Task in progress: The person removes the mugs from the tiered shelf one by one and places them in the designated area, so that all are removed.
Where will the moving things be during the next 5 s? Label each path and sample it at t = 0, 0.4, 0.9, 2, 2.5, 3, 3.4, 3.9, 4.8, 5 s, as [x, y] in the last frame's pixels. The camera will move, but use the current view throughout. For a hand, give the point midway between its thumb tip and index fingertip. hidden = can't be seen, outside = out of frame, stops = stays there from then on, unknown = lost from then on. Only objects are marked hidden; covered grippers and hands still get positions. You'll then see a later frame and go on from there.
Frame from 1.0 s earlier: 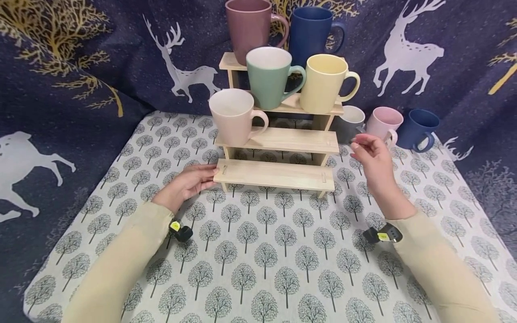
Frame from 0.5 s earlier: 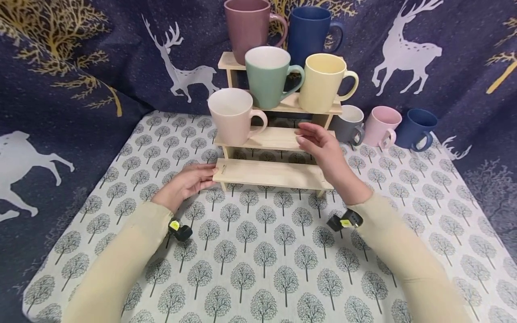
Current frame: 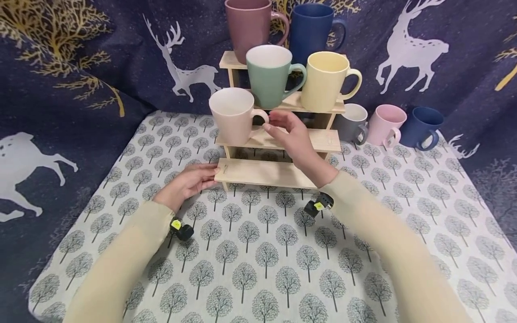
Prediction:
pale pink tapered mug: [233, 116] [233, 116] [232, 116] [234, 112] [261, 116] [292, 122] [318, 129] [360, 134] [413, 148] [422, 151]
right hand: [265, 121] [254, 122] [258, 118] [264, 120] [293, 126] [325, 134] [353, 143] [396, 150] [446, 166] [453, 166]

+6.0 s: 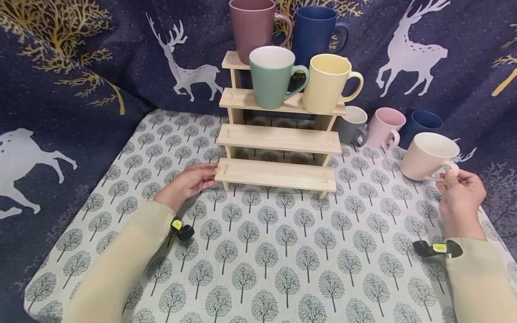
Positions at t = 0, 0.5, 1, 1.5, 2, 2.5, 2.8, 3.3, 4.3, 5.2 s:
right hand: [451, 168] [448, 170] [444, 174] [453, 165] [456, 126] [425, 99] [406, 89] [368, 80] [353, 84] [358, 89]

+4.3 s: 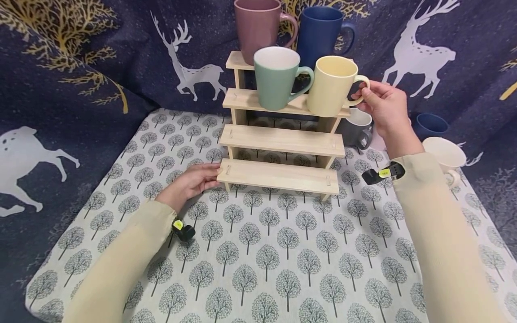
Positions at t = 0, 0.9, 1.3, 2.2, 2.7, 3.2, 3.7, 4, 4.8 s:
yellow mug: [332, 86] [336, 87] [348, 89] [385, 111] [396, 128] [390, 146] [389, 154] stops
right hand: [359, 86] [364, 91] [375, 94] [416, 123] [424, 144] [408, 161] [402, 169] stops

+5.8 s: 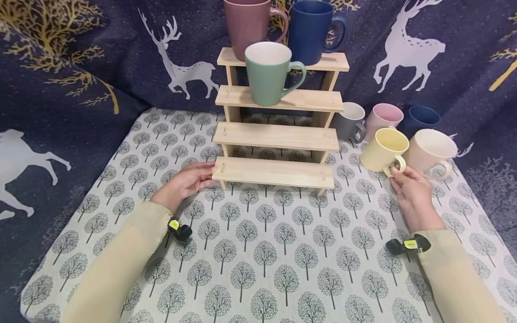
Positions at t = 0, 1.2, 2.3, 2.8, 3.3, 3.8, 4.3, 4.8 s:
yellow mug: [385, 151] [394, 144] stops
green mug with white interior: [267, 74] [267, 74] [267, 74] [267, 74] [268, 73] [270, 75] [274, 89] [283, 96]
right hand: [393, 165] [392, 146] [315, 73] [302, 67] [296, 68] [298, 76] [306, 93] [316, 108]

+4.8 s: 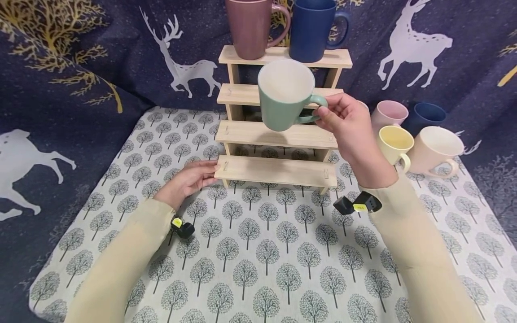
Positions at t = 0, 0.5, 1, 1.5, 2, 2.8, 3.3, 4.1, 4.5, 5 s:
green mug with white interior: [284, 94] [305, 118] [331, 137] [360, 141] [368, 148] [361, 147] [356, 142] stops
right hand: [318, 106] [336, 133] [367, 155] [397, 162] [402, 167] [381, 165] [371, 160] [369, 158] [367, 156] [375, 152]

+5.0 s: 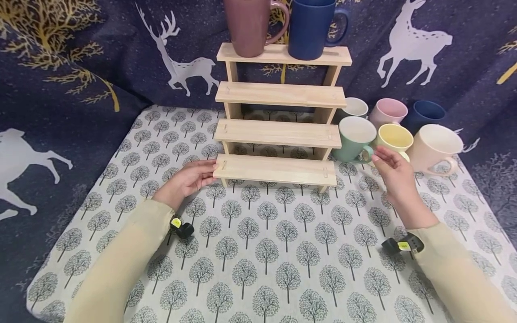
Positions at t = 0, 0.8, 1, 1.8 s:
right hand: [374, 151] [383, 59] [390, 39] unknown

